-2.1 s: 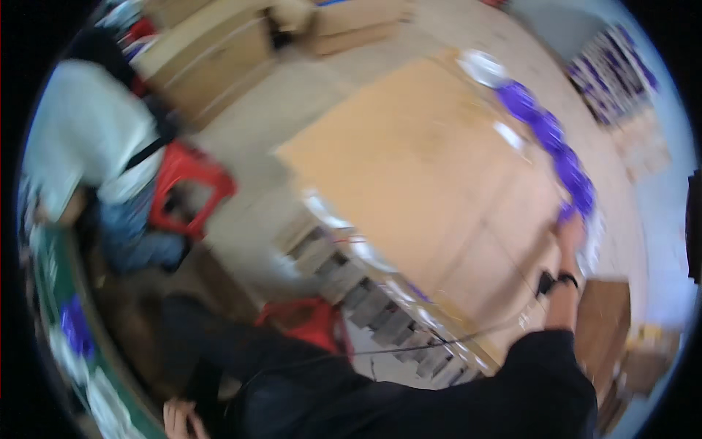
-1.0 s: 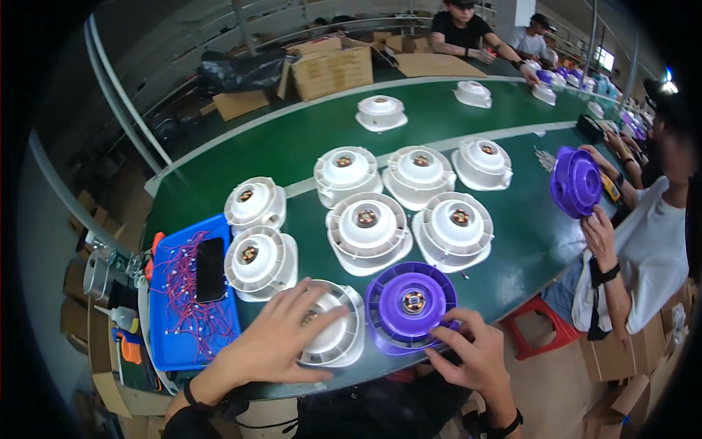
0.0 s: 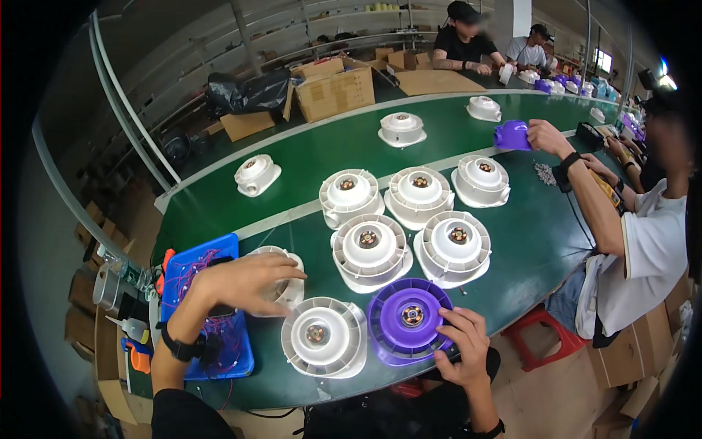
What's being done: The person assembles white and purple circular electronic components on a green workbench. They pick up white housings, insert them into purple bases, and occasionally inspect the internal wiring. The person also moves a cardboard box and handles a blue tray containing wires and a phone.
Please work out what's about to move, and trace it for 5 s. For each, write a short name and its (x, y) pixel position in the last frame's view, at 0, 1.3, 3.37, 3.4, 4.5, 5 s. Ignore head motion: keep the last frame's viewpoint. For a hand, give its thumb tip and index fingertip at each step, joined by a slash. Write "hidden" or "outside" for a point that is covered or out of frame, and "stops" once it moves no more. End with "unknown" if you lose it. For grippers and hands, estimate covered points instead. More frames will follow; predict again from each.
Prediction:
purple round housing: (410, 320) (415, 319) hidden hidden (299, 296) (299, 296)
white round housing: (274, 281) (251, 206) stops
left hand: (283, 313)/(302, 271) (231, 223)/(230, 217) (362, 379)/(383, 356) (374, 390)/(394, 370) (469, 423)/(476, 415) (441, 431)/(454, 425)

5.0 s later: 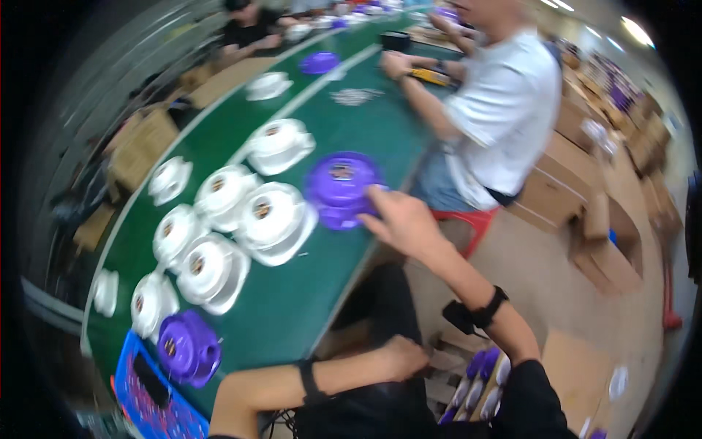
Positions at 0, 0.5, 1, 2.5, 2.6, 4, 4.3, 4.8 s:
purple round housing: (344, 190) (320, 186) stops
white round housing: (618, 382) (618, 382) (621, 364) (611, 345) (610, 343) (194, 381) (172, 364) (169, 364)
left hand: (407, 374)/(415, 361) (391, 321)/(407, 309) (363, 300)/(366, 295) (395, 356)/(405, 346) (397, 357)/(407, 347) (224, 406)/(183, 349) (206, 379)/(164, 331) (210, 386)/(161, 345)
right hand: (363, 216)/(373, 198) (593, 354)/(598, 355) (606, 365)/(614, 364) (598, 344)/(614, 335) (595, 343)/(611, 334) (236, 367)/(236, 364) (196, 346)/(203, 343) (188, 357)/(175, 351)

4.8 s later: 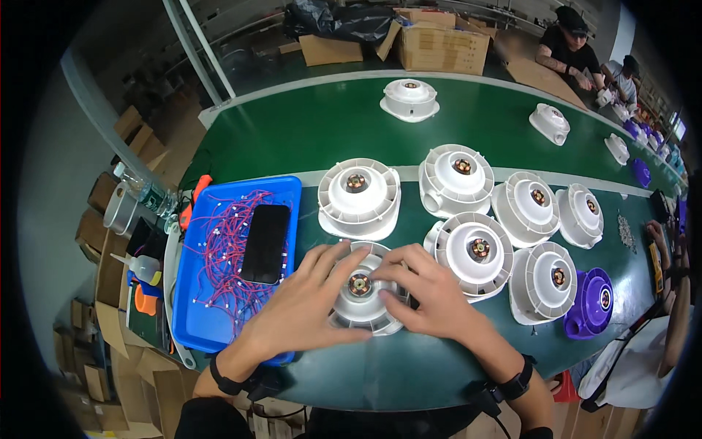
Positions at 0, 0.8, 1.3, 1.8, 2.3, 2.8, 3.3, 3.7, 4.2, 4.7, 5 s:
white round housing: (359, 198) (359, 198) (359, 198) (359, 198) (359, 198) (359, 198) (359, 198) (359, 196) (335, 139) (315, 109) (315, 109)
left hand: (366, 336)/(365, 250) (361, 335)/(363, 259) (358, 295)/(375, 196) (365, 304)/(398, 209) (372, 327)/(419, 228) (395, 327)/(400, 291) (402, 318)/(398, 279) (376, 243)/(357, 237) (392, 219)/(383, 163) (387, 263)/(377, 237) (385, 282)/(379, 242)
right hand: (385, 296)/(378, 277) (378, 318)/(374, 274) (378, 285)/(389, 253) (386, 302)/(396, 283) (411, 324)/(419, 299) (410, 352)/(429, 314) (432, 338)/(414, 284) (433, 322)/(404, 255) (441, 328)/(407, 256) (454, 321)/(415, 248) (455, 315)/(426, 257)

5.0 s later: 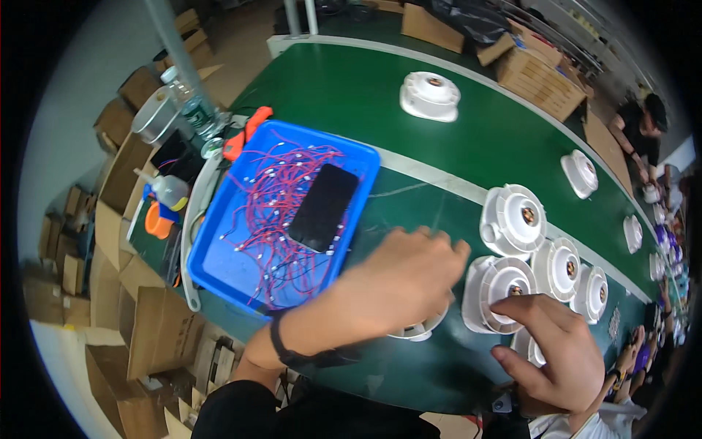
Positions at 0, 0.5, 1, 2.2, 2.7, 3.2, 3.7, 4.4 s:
white round housing: (415, 304) (436, 224) (524, 197) (524, 197) (524, 197) (524, 197) (453, 159) (455, 157)
white round housing: (499, 293) (499, 293) (496, 303) (441, 295) (402, 235) stops
white round housing: (532, 342) (532, 342) (532, 342) (532, 342) (548, 330) (486, 292) (477, 295) (477, 295)
left hand: (442, 297)/(451, 259) (443, 261)/(473, 222) (494, 335)/(527, 288) (444, 330)/(468, 278) (515, 340)/(540, 318) (496, 344)/(516, 311) (451, 212)/(445, 178) (458, 223)/(460, 190)
right hand: (502, 359)/(506, 309) (545, 330)/(558, 283) (545, 346)/(558, 292) (567, 339)/(582, 288) (542, 388)/(567, 327) (565, 364)/(592, 302) (560, 356)/(576, 289) (522, 281)/(528, 247)

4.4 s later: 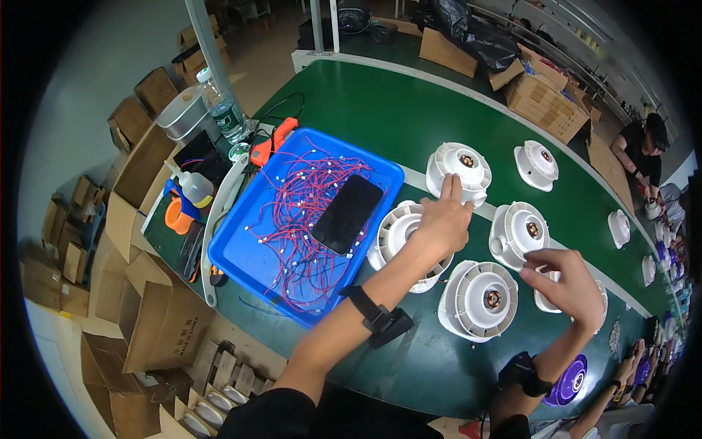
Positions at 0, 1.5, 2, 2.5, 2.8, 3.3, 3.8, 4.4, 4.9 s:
white round housing: (458, 173) (476, 176) (498, 142) stops
white round housing: (478, 300) (466, 306) (502, 303) (567, 296) (552, 280) (545, 281) (555, 237) (585, 238) (604, 258)
left hand: (461, 235)/(462, 205) (459, 227)/(461, 199) (513, 235)/(512, 211) (537, 317)/(557, 204) (561, 306)/(566, 197) (566, 271)/(565, 216) (549, 283)/(568, 166) (492, 280)/(478, 257) (414, 301)/(400, 291)
right hand: (521, 283)/(525, 254) (436, 330)/(444, 278) (506, 321)/(505, 250) (559, 341)/(583, 246) (531, 329)/(570, 241) (524, 330)/(576, 234) (541, 270)/(585, 201) (585, 246)/(618, 206) (615, 275)/(645, 221)

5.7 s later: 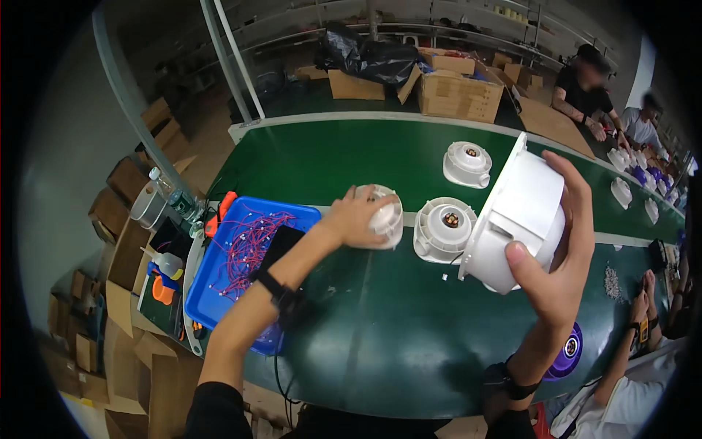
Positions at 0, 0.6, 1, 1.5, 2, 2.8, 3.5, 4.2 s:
white round housing: (371, 216) (329, 135) stops
white round housing: (513, 217) (516, 208) (514, 200) (472, 183) (473, 176) (462, 195) (513, 264) (509, 257)
left hand: (382, 242)/(393, 199) (490, 218)/(477, 132) (495, 257)/(459, 141) (454, 176)/(412, 122) (417, 154)/(420, 139) (430, 214)/(420, 133) (475, 310)/(467, 216) (452, 304)/(444, 228)
right hand: (514, 247)/(552, 159) (519, 217)/(547, 163) (581, 191)/(538, 163) (490, 208)/(532, 153) (532, 191)/(510, 163) (473, 236)/(518, 166) (570, 249)/(552, 224) (546, 267)/(559, 224)

